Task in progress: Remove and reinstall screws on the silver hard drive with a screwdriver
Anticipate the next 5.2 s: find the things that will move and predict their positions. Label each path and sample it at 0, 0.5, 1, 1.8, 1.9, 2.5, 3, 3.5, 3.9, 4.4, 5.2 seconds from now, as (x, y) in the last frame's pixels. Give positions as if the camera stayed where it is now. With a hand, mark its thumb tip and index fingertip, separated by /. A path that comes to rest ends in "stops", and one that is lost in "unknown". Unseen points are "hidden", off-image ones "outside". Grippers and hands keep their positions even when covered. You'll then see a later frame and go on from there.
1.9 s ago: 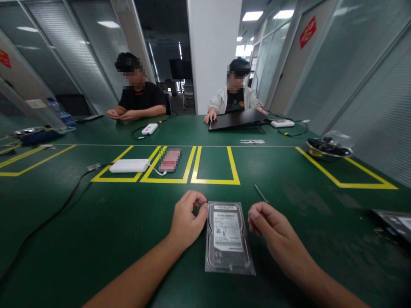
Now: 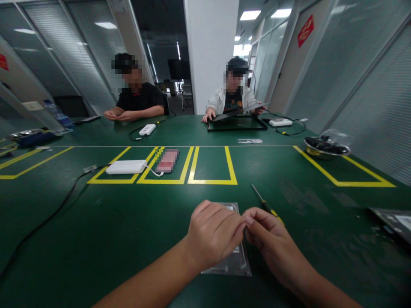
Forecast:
left hand: (242, 224)/(244, 223) (241, 222)/(243, 221) (239, 217)/(243, 218) (242, 220)/(245, 219) (241, 220)/(244, 220) (235, 224)/(237, 224) (236, 227)/(239, 228) (244, 232)/(243, 233) (244, 230)/(243, 234) (243, 230)/(243, 236) (240, 232)/(242, 235)
right hand: (244, 217)/(243, 226) (244, 216)/(243, 227) (245, 216)/(243, 227) (245, 218)/(243, 229) (245, 219)/(243, 229) (250, 223)/(248, 229) (253, 224)/(251, 229) (257, 222)/(254, 225) (259, 220)/(256, 223) (261, 215)/(260, 218) (273, 218)/(271, 205)

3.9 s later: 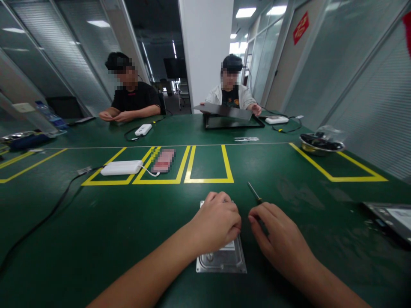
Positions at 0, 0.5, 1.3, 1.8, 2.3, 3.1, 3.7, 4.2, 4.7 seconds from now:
black and yellow screwdriver: (266, 209) (266, 209) (269, 207) (270, 203) (281, 196) (267, 204) (266, 206) (266, 209) (263, 212)
left hand: (239, 228)/(238, 232) (238, 228)/(238, 233) (235, 230)/(237, 232) (240, 251)/(240, 236) (237, 249)/(242, 239) (235, 246)/(242, 239) (234, 246)/(239, 241) stops
right hand: (253, 217)/(251, 221) (256, 213)/(255, 215) (268, 215)/(266, 203) (273, 209)/(271, 200) (287, 188)/(283, 183) (272, 194)/(266, 192) (272, 197)/(267, 195) (271, 207)/(267, 195) (267, 210)/(262, 195)

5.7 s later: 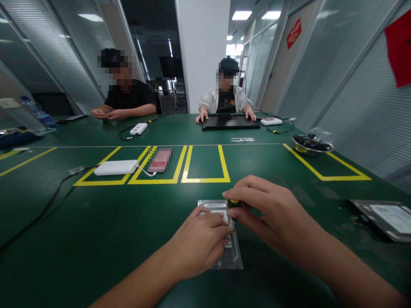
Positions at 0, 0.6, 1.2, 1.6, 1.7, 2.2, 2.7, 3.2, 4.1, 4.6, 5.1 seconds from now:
silver hard drive: (218, 233) (218, 233) (218, 233) (218, 233) (218, 233) (217, 233) (217, 234) (217, 233) (215, 224) stops
black and yellow screwdriver: (234, 211) (240, 209) (240, 210) (240, 211) (240, 208) (240, 210) (241, 208) (240, 208) (237, 201) stops
left hand: (227, 241)/(236, 237) (224, 240)/(236, 234) (224, 241)/(235, 234) (224, 240)/(236, 235) (224, 241)/(235, 236) (224, 242)/(235, 236) (234, 275)/(234, 237) (229, 283)/(234, 239) (225, 264)/(231, 227) stops
right hand: (235, 207)/(224, 202) (241, 196)/(243, 202) (245, 202)/(245, 203) (244, 200)/(242, 201) (243, 198)/(242, 199) (242, 194)/(236, 198) (243, 191)/(240, 191) (246, 195)/(241, 191) (243, 189)/(234, 185) (241, 192)/(232, 183) (237, 192)/(231, 187)

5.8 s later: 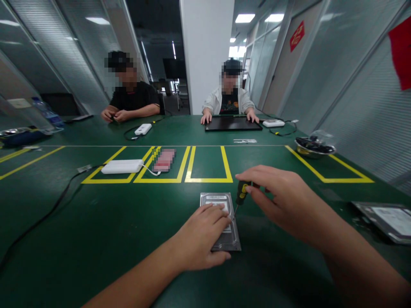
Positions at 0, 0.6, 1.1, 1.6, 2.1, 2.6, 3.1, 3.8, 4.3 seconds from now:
black and yellow screwdriver: (241, 197) (242, 196) (243, 196) (241, 196) (241, 196) (242, 201) (242, 198) (241, 197) (262, 185)
right hand: (250, 184)/(236, 181) (248, 185)/(239, 178) (248, 185)/(240, 179) (248, 187)/(239, 177) (248, 186)/(239, 180) (238, 190)/(240, 190) (234, 191)/(253, 192) (234, 184)/(254, 192) (255, 176)/(285, 192)

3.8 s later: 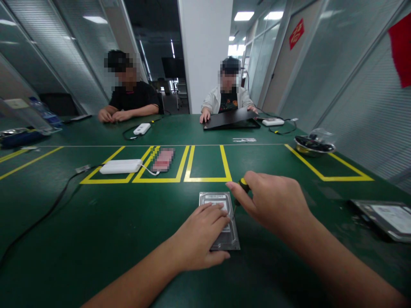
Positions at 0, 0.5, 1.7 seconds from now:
black and yellow screwdriver: (240, 196) (260, 184) (260, 201)
right hand: (232, 183)/(253, 191) (253, 175)/(284, 191) (263, 208)/(267, 207)

